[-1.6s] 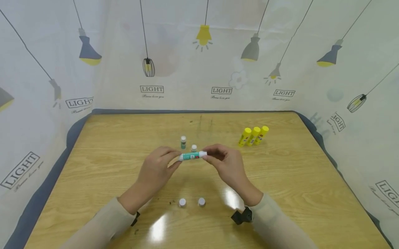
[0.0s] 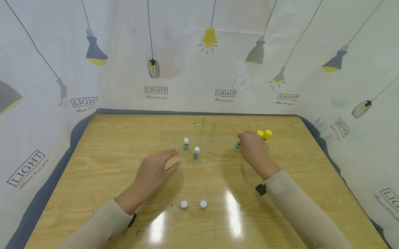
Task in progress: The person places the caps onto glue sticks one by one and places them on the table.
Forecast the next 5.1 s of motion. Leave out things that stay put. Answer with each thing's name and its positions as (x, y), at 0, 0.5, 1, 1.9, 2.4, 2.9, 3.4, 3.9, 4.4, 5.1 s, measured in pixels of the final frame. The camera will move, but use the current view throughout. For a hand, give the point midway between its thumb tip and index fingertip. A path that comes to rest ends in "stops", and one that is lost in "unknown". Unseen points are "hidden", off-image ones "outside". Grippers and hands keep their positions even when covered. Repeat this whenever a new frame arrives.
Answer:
left hand: (180, 156) (180, 157) (180, 156) (182, 147) (186, 145) (188, 143) (189, 143) (190, 144) (189, 144) (186, 143)
right hand: (239, 140) (239, 139) (239, 138) (225, 157) (215, 172) (210, 179) (207, 182) (206, 184) (205, 189) (202, 199)

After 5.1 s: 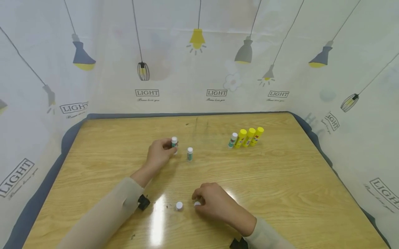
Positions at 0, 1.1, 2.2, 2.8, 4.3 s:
teal glue stick: (175, 145) (173, 151) (174, 159) (175, 161) (175, 164)
white glue stick cap: (197, 204) (196, 189) (193, 163) (195, 156) (188, 160)
left hand: (179, 144) (178, 151) (179, 159) (180, 161) (180, 163)
right hand: (196, 199) (195, 187) (193, 161) (196, 155) (190, 158)

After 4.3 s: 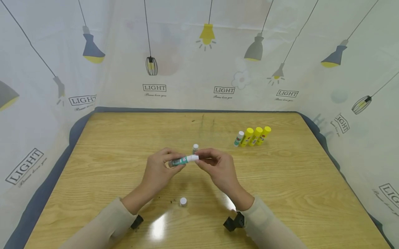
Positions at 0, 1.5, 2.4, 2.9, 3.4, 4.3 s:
teal glue stick: (181, 161) (183, 161) (184, 164) (187, 164) (188, 163) (196, 158)
white glue stick cap: (195, 158) (194, 160) (195, 163) (197, 163) (198, 161) (207, 156)
right hand: (196, 155) (195, 158) (195, 161) (198, 161) (199, 160) (207, 154)

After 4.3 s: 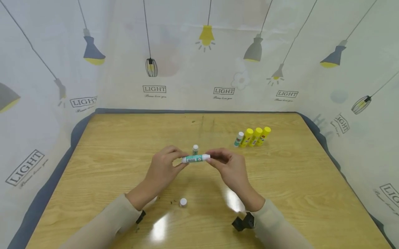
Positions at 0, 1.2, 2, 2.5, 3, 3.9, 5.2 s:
teal glue stick: (196, 158) (218, 144) (227, 142) (231, 143) stops
white glue stick cap: (206, 157) (227, 142) (233, 138) hidden hidden hidden (234, 136)
left hand: (190, 159) (188, 152) (192, 151) (193, 151) (195, 151) (198, 151) (198, 150)
right hand: (207, 155) (227, 140) (231, 136) (232, 136) (231, 135) (230, 137) (220, 155)

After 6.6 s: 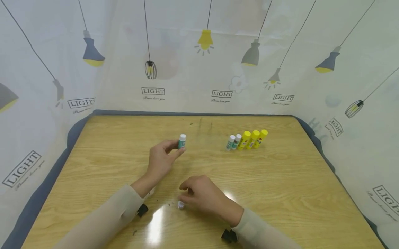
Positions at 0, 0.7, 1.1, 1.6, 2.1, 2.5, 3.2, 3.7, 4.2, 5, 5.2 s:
teal glue stick: (181, 142) (179, 144) (178, 146) (178, 148) (178, 150) (179, 152) (181, 156) (182, 156) (183, 158) (185, 161) (185, 161)
white glue stick cap: (181, 205) (180, 203) (181, 202) (186, 190) (189, 184) (192, 178) (197, 167) (201, 161) (202, 158) (200, 159) (199, 160)
left hand: (185, 145) (183, 145) (182, 147) (182, 149) (182, 150) (183, 152) (184, 155) (185, 156) (187, 158) (189, 159) (189, 160)
right hand: (181, 190) (182, 199) (182, 199) (185, 187) (188, 182) (192, 175) (197, 165) (201, 158) stops

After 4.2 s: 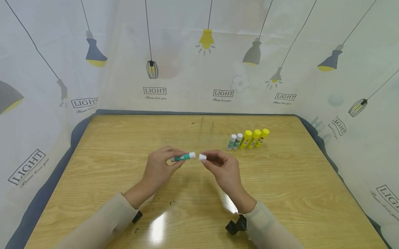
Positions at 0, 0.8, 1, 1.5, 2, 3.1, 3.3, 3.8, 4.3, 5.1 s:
teal glue stick: (184, 157) (186, 160) (186, 160) (186, 160) (187, 161) (189, 162) (189, 160) (191, 157) (197, 153) (211, 142)
white glue stick cap: (203, 157) (201, 159) (200, 159) (199, 160) (199, 160) (201, 160) (199, 159) (201, 157) (208, 151) (219, 139)
left hand: (188, 157) (190, 158) (190, 159) (190, 159) (191, 160) (193, 160) (192, 159) (191, 157) (186, 154) (183, 150)
right hand: (203, 156) (201, 157) (201, 157) (200, 157) (199, 158) (201, 158) (200, 157) (201, 155) (208, 149) (219, 137)

